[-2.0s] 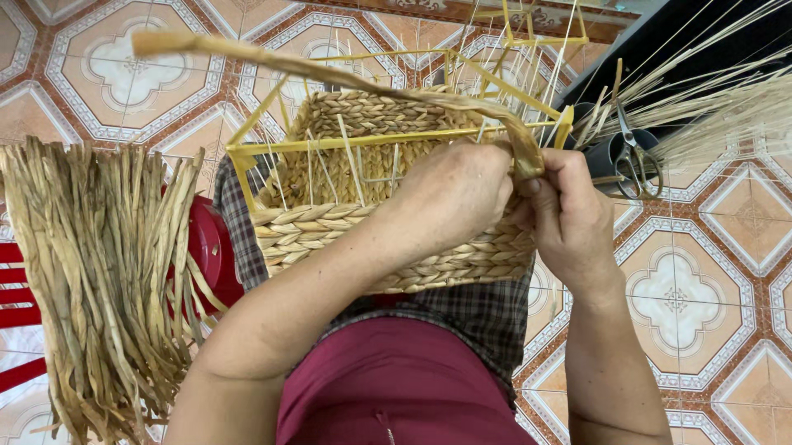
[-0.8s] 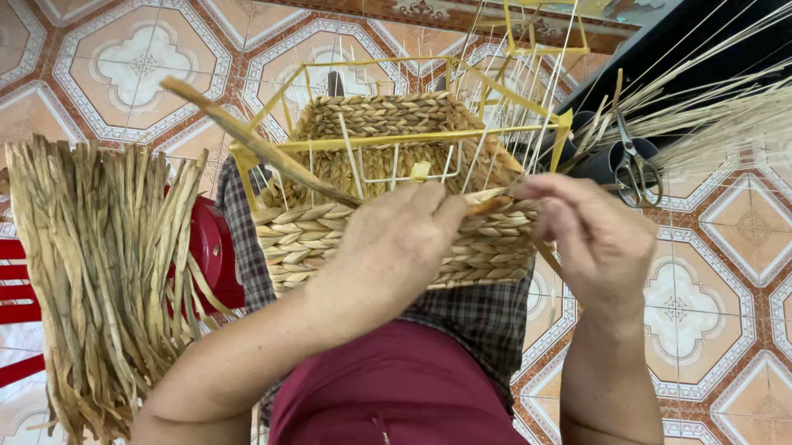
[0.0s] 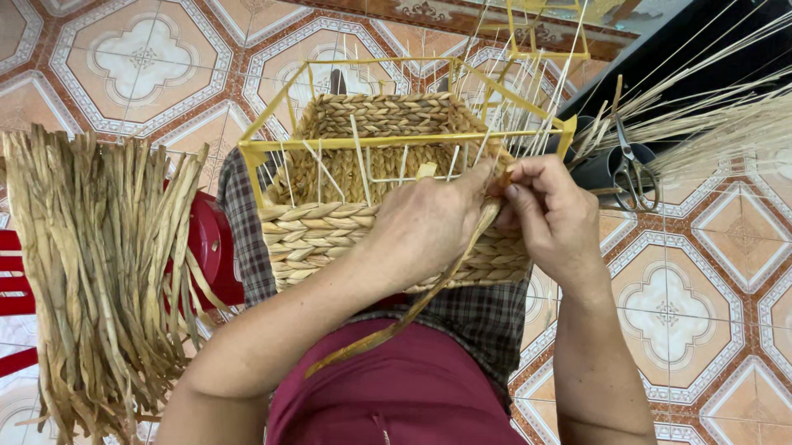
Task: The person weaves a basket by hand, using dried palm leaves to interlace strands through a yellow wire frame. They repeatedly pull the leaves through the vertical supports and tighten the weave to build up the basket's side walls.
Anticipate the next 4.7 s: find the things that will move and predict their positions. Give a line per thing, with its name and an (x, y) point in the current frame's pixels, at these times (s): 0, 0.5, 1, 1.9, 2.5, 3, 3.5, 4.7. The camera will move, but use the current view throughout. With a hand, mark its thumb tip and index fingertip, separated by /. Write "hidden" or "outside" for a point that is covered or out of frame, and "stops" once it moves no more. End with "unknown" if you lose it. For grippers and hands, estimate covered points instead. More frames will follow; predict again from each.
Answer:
woven basket with yellow wire frame: (396, 185) (396, 182) (408, 185) (398, 190) (401, 184) (401, 189) (380, 196) (406, 185)
brownish dried leaf strand: (415, 309) (415, 309) (415, 309) (415, 309) (415, 309) (415, 309) (415, 309) (481, 241)
long pale dried leaf strand: hidden hidden hidden hidden hidden (24, 179) (270, 250) (332, 260)
left hand: (481, 195)/(486, 160) (461, 219)/(445, 199) (417, 243)/(416, 207) (151, 247)/(148, 244) (173, 245)/(162, 241) (31, 218)/(48, 213) (252, 256)/(258, 233) (483, 219)/(482, 199)
right hand: (514, 182)/(513, 175) (489, 201)/(480, 182) (509, 198)/(528, 163) (537, 213)/(528, 189) (535, 207)/(531, 176) (536, 203)/(547, 174) (478, 279)/(490, 262) (506, 245)/(513, 238)

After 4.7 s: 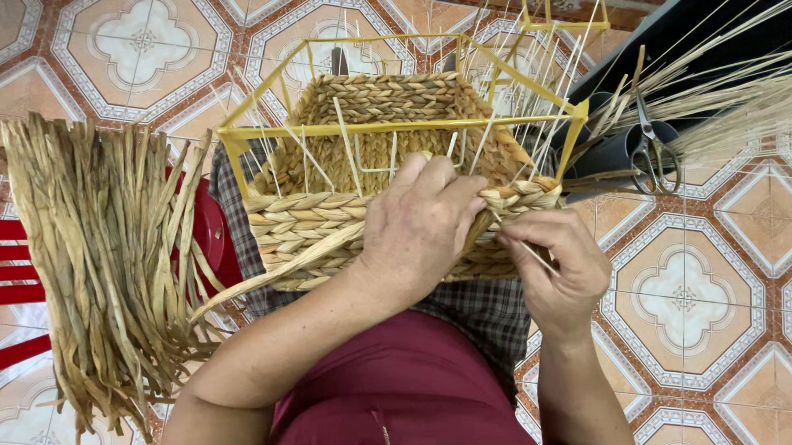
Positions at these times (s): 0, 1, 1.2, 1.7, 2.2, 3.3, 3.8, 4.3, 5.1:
brownish dried leaf strand: (480, 229) (227, 177) (370, 79) (378, 62) (484, 65) (287, 235) (280, 258) (316, 262) (378, 268)
long pale dried leaf strand: (322, 250) (399, 238) (412, 217) (455, 221) (418, 243) (272, 271) (308, 178) (353, 240) (243, 258)
left hand: (480, 206)/(479, 185) (395, 213)/(388, 185) (451, 232)/(434, 208) (469, 167)/(466, 154) (485, 161)/(481, 171) (424, 215)/(422, 207) (444, 251)/(432, 226) (441, 210)/(438, 199) (355, 241)/(353, 224)
right hand: (505, 232)/(512, 225) (462, 194)/(466, 174) (478, 178)/(486, 172) (493, 175)/(497, 167) (501, 176)/(505, 166) (471, 199)/(472, 172) (461, 192)/(467, 180) (471, 190)/(467, 177) (449, 194)/(450, 186)

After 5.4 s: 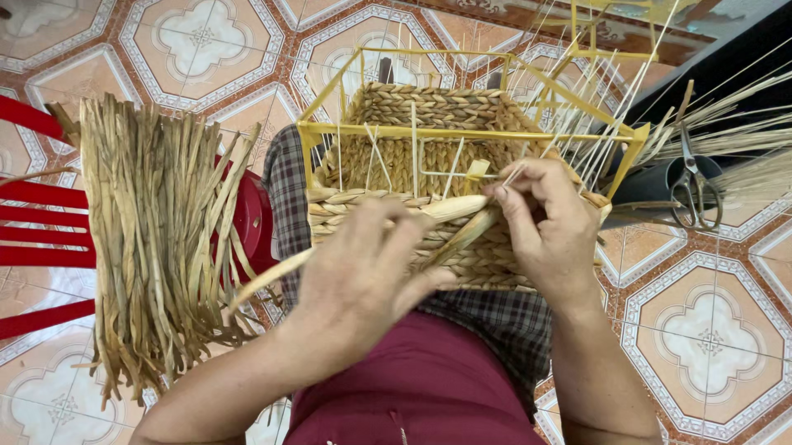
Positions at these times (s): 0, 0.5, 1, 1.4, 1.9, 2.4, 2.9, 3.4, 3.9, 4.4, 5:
brownish dried leaf strand: (455, 245) (436, 178) (378, 118) (548, 111) (518, 101) (537, 193) (508, 199) (452, 193) (430, 181) (408, 197) (357, 216)
long pale dried leaf strand: (303, 258) (386, 247) (461, 237) (438, 268) (441, 259) (405, 293) stops
left hand: (438, 273)/(418, 224) (452, 245)/(431, 217) (460, 256)/(459, 227) (463, 210)/(455, 188) (469, 208)/(449, 193) (453, 197)/(449, 198) (445, 196)/(439, 194) (413, 207)/(419, 205) (398, 185)/(379, 192) (373, 196)/(370, 190) (319, 245)/(318, 266)
right hand: (508, 185)/(513, 172) (482, 198)/(481, 184) (491, 204)/(489, 186) (481, 220)/(473, 199) (485, 182)/(497, 143) (475, 195)/(481, 185) (484, 201)/(492, 188) (490, 190)/(505, 184) (651, 184)/(632, 178) (637, 186)/(624, 189) (608, 181)/(596, 184)

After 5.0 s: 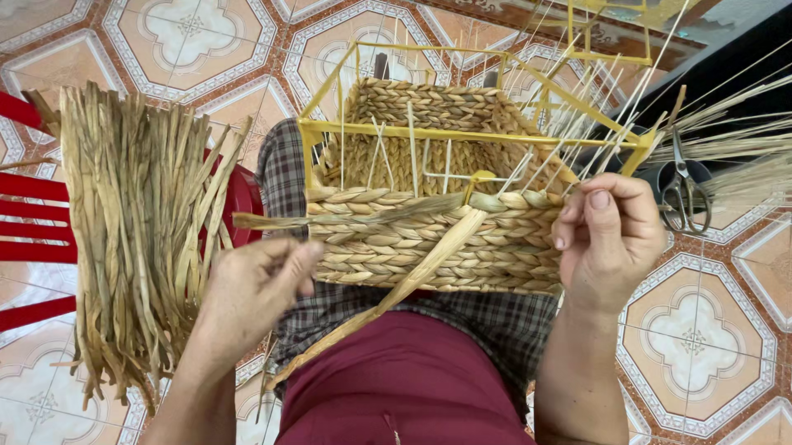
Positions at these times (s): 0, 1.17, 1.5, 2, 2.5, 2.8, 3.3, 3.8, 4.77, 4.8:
brownish dried leaf strand: (353, 219) (322, 199) (312, 192) (407, 265) (398, 181) (392, 132) (335, 186) (350, 199) (312, 185) (311, 183)
long pale dried leaf strand: (396, 294) (277, 207) (296, 279) (390, 205) (399, 203) (267, 233) (403, 223) (356, 261) (272, 260) (265, 259)
left hand: (314, 247)/(312, 268) (437, 220)/(426, 199) (454, 203)/(453, 173) (392, 217)/(376, 205) (397, 222)/(378, 200) (422, 203)/(409, 183) (409, 219)/(393, 174) (347, 209)/(354, 182) (376, 211)/(385, 202) (375, 211)/(385, 200)
right hand: (605, 191)/(593, 193) (464, 191)/(465, 183) (491, 187)/(484, 176) (462, 184)/(458, 175) (432, 210)/(426, 185) (451, 186)/(450, 175) (439, 192)/(425, 180) (438, 177)/(443, 170) (418, 191)/(409, 177) (417, 191)/(409, 177)

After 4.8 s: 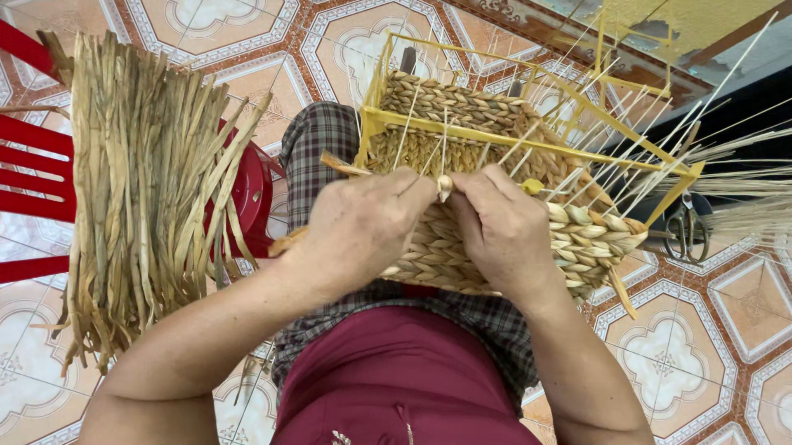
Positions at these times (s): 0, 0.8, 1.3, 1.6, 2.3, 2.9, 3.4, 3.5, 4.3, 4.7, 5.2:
woven basket with yellow wire frame: (500, 176) (499, 178) (501, 174) (498, 175) (496, 176) (487, 172) (493, 175) (494, 175) (459, 167) (469, 159) (472, 160)
brownish dried leaf strand: (350, 169) (325, 195) (390, 219) (397, 209) (410, 190) (386, 185) (366, 180) (373, 183) (376, 172) stops
long pale dried leaf strand: (295, 241) (331, 252) (383, 189) (408, 188) (405, 203) (374, 230) (351, 250) stops
left hand: (410, 206)/(423, 196) (432, 215)/(444, 192) (370, 198)/(356, 181) (392, 244)/(406, 188) (408, 177)/(431, 155) (397, 230)/(404, 199) (332, 189)/(318, 161) (356, 219)/(330, 167) (199, 141)/(203, 138) (218, 186)/(210, 177) (78, 138)/(76, 131)
right hand: (455, 191)/(451, 176) (471, 182)/(467, 168) (451, 177)/(455, 166) (464, 182)/(475, 168) (442, 183)/(435, 168) (421, 173)/(410, 157) (426, 170)/(431, 165) (426, 173)/(431, 159) (479, 179)/(471, 175) (489, 196)/(485, 192) (493, 197)/(488, 193)

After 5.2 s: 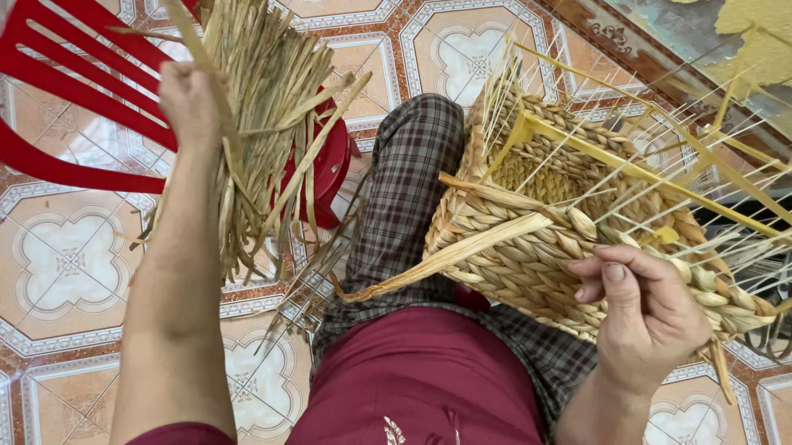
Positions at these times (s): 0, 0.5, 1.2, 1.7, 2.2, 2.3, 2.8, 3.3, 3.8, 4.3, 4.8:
woven basket with yellow wire frame: (600, 210) (609, 216) (637, 231) (649, 235) (648, 235) (653, 236) (649, 227) (655, 234) (640, 235) (640, 228) (640, 229)
brownish dried leaf strand: (501, 195) (501, 195) (501, 195) (551, 228) (547, 229) (536, 223) (482, 193) (497, 186) (474, 197) (492, 210) hidden
long pale dried leaf strand: (439, 260) (439, 260) (439, 260) (462, 272) (498, 258) (505, 254) (517, 230) (518, 214) (368, 224) (487, 238) hidden
pale dried leaf strand with bent tip: (220, 105) (261, 141) (371, 237) (397, 209) (398, 206) (405, 201) (409, 200) (393, 96) (342, 98) (446, 179) (307, 199)
right hand: (613, 257)/(608, 251) (603, 268)/(599, 249) (566, 261)/(564, 240) (566, 252)/(576, 248) (543, 269)/(553, 263) (545, 261)/(554, 255) (579, 207)/(586, 198) (532, 200)/(545, 191) (544, 198)/(541, 182) (544, 190)/(551, 174) (496, 219)/(514, 183)

